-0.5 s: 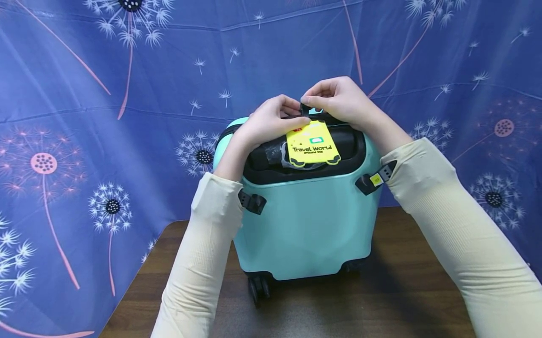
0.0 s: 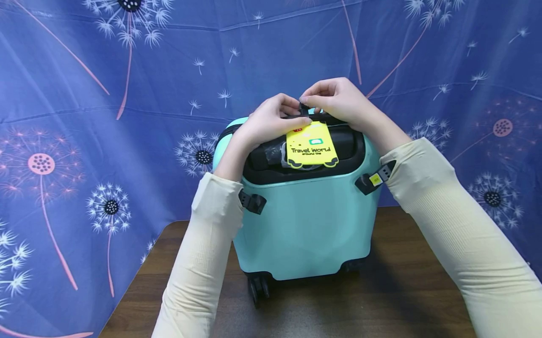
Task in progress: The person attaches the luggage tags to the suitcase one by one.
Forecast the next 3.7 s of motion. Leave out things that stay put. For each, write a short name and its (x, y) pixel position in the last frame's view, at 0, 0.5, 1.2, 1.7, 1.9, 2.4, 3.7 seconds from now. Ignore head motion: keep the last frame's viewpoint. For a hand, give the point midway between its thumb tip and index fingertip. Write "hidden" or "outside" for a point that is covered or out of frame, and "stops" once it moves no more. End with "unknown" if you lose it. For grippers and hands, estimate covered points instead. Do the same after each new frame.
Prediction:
left hand: (310, 112) (310, 111) (310, 111) (301, 115) (313, 150) (307, 158) (307, 159)

